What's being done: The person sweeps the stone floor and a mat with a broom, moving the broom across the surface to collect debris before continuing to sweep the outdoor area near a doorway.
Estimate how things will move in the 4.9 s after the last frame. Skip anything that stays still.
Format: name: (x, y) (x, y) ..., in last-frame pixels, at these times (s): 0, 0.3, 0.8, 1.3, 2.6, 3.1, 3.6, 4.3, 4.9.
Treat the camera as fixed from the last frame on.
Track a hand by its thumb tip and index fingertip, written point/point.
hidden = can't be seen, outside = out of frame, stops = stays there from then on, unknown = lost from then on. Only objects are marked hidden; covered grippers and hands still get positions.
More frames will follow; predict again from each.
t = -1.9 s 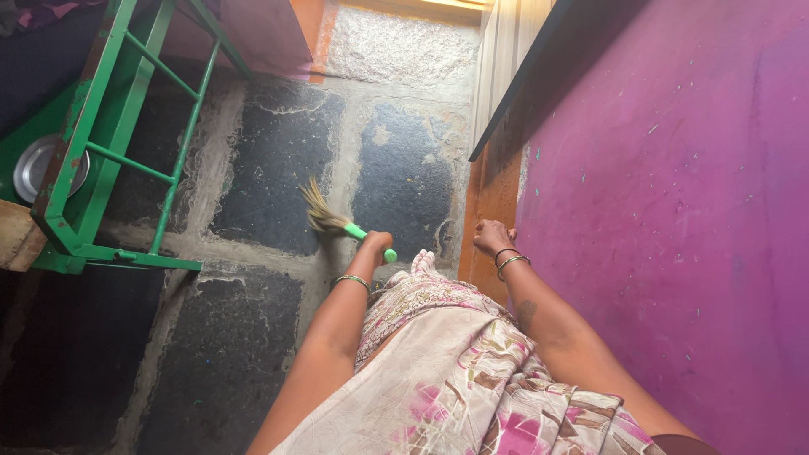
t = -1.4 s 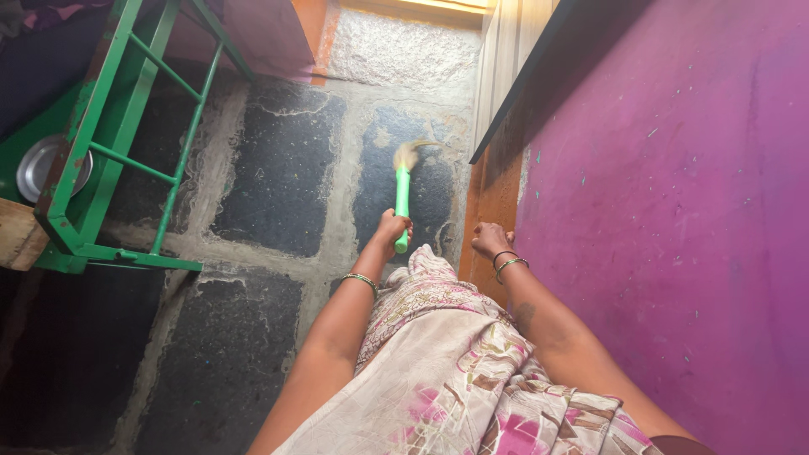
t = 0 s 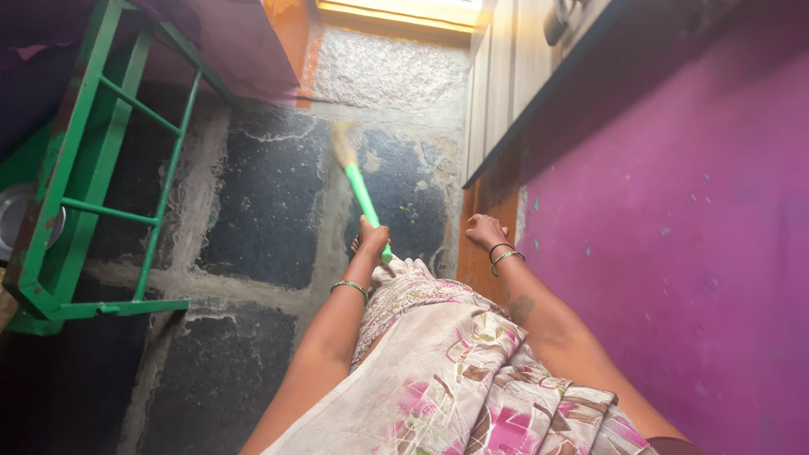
grass broom with green handle: (354, 174) (315, 184) (348, 114) (389, 34) outside outside outside outside outside
left hand: (387, 229)/(373, 215) (348, 197)/(346, 200) (353, 154)/(353, 154) (368, 94)/(370, 83) outside outside outside outside outside
right hand: (470, 233)/(470, 222) (454, 193)/(452, 185) (407, 139)/(408, 132) (410, 88)/(417, 85) outside outside outside outside outside

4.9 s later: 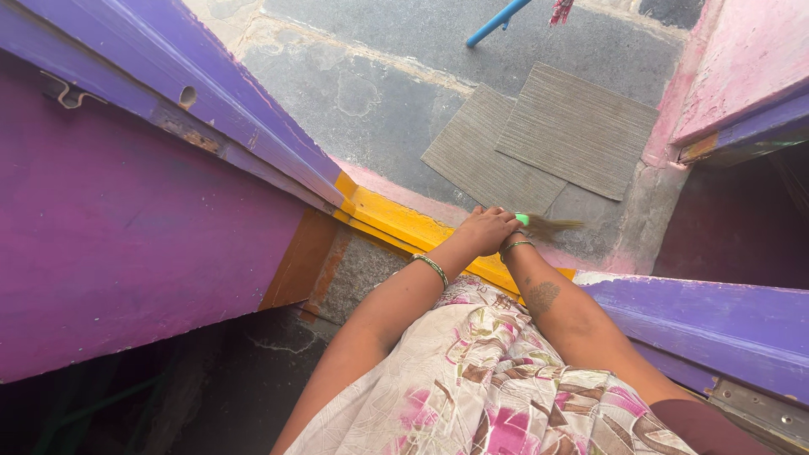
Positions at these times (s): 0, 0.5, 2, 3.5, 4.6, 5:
grass broom with green handle: (526, 221) (469, 152) (617, 106) (643, 71) (677, 15) outside
left hand: (501, 241)/(519, 224) (521, 232)/(536, 211) (571, 148)/(587, 142) (637, 71)/(663, 57) (689, 37)/(719, 9) (690, 21)/outside
right hand: (478, 208)/(491, 204) (493, 213)/(489, 219) (577, 142)/(581, 148) (610, 85)/(612, 89) (658, 58)/(659, 42) (659, 23)/(656, 27)

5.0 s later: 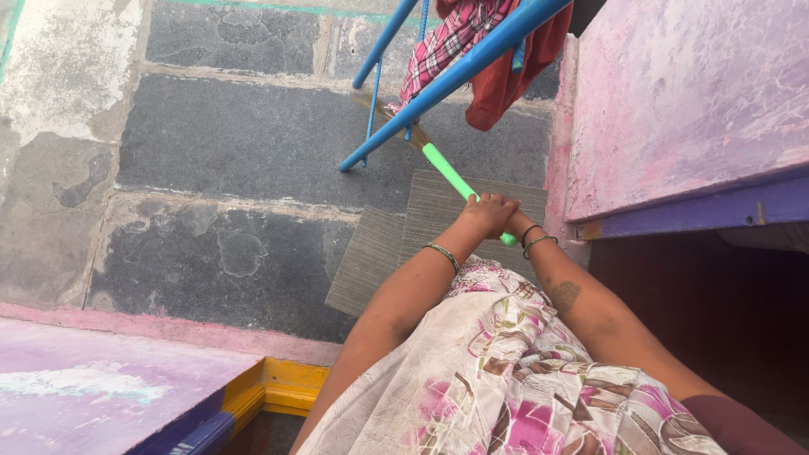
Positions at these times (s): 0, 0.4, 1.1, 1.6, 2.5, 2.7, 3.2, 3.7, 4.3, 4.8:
grass broom with green handle: (431, 153) (517, 180) (421, 172) (423, 240) (424, 276) (406, 265) (437, 333) (379, 335) (328, 371) (351, 362)
left hand: (502, 235)/(517, 201) (483, 207)/(495, 182) (493, 211)/(488, 184) (486, 253)/(460, 221) (495, 312)/(465, 276) (486, 314)/(462, 283) (485, 327)/(456, 301) (474, 355)/(447, 325) (441, 336)/(401, 333) (430, 318)/(385, 314)
right hand: (482, 216)/(481, 216) (487, 194)/(488, 195) (493, 205)/(481, 195) (470, 252)/(474, 250) (494, 241)/(487, 248) (481, 243)/(468, 251) (492, 258)/(481, 267) (468, 254)/(457, 267) (400, 315)/(389, 320) (414, 314)/(399, 316)

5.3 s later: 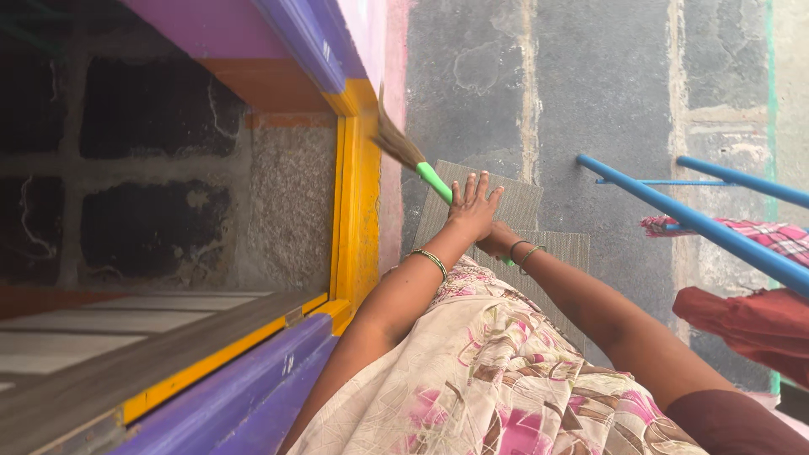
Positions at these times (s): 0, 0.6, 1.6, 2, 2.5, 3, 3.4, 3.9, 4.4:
grass broom with green handle: (423, 169) (548, 165) (664, 433) (645, 329) (701, 398) (686, 349) (724, 438) (703, 346) (701, 400)
left hand: (483, 216)/(500, 185) (517, 243)/(552, 226) (633, 382)/(668, 399) (626, 387)/(663, 385) (679, 388)/(720, 409) (669, 388)/(710, 402) (674, 410)/(718, 435) (674, 404)/(721, 430) (660, 363)/(701, 374)
right hand: (479, 237)/(480, 239) (557, 278)/(549, 265) (597, 447)/(609, 434) (603, 358)/(600, 355) (616, 423)/(629, 425) (637, 405)/(638, 406) (638, 434)/(642, 438) (656, 408)/(658, 406) (661, 401)/(655, 402)

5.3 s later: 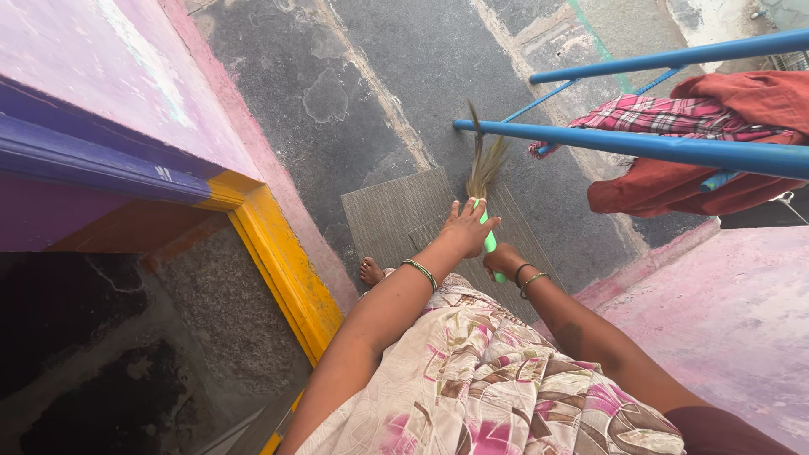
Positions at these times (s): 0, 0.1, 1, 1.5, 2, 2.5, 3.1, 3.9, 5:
grass broom with green handle: (479, 201) (444, 190) (371, 182) (342, 132) (405, 112) (351, 68) (384, 57) (258, 104) (410, 91)
left hand: (473, 242)/(499, 218) (462, 253)/(488, 217) (392, 213)/(410, 180) (387, 176)/(399, 136) (389, 131)/(410, 96) (393, 112)/(407, 78) (351, 104)/(369, 67) (288, 104)/(297, 60) (379, 85)/(411, 63)
right hand: (482, 261)/(484, 264) (448, 244)/(449, 245) (384, 210)/(387, 209) (430, 197)/(409, 191) (474, 140)/(457, 143) (437, 118)/(421, 119) (435, 96)/(421, 98) (315, 128)/(305, 125) (462, 142)/(448, 140)

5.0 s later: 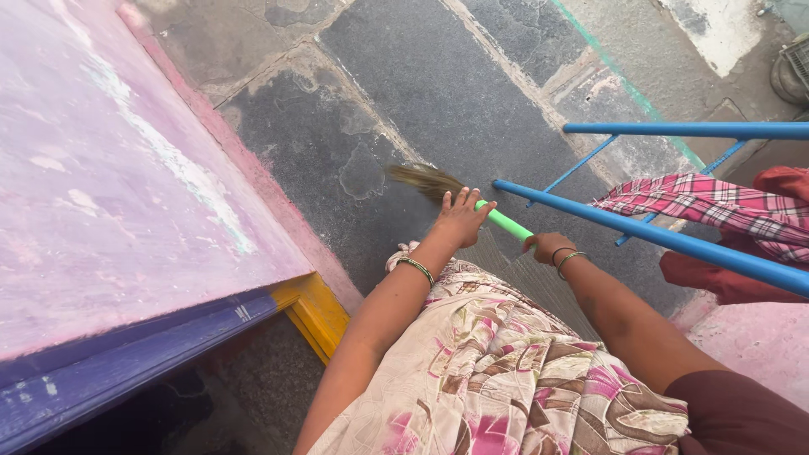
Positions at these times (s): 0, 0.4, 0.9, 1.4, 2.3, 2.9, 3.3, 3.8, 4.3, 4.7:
grass broom with green handle: (478, 203) (587, 124) (549, 150) (570, 173) (572, 81) (655, 85) (654, 62) (727, 35) (687, 35) (773, 29)
left hand: (466, 228)/(495, 201) (509, 225)/(542, 203) (547, 218)/(572, 196) (565, 195)/(587, 175) (571, 148)/(602, 138) (613, 104)/(646, 102) (647, 104)/(675, 100) (667, 70)/(698, 73) (668, 3)/(701, 12) outside/(715, 11)
right hand: (543, 255)/(525, 250) (562, 209)/(564, 197) (547, 196)/(541, 197) (532, 197)/(535, 200) (535, 160)/(540, 146) (628, 130)/(629, 126) (624, 132)/(625, 132) (657, 80)/(670, 86) (638, 38)/(629, 41) (678, 23)/(676, 27)

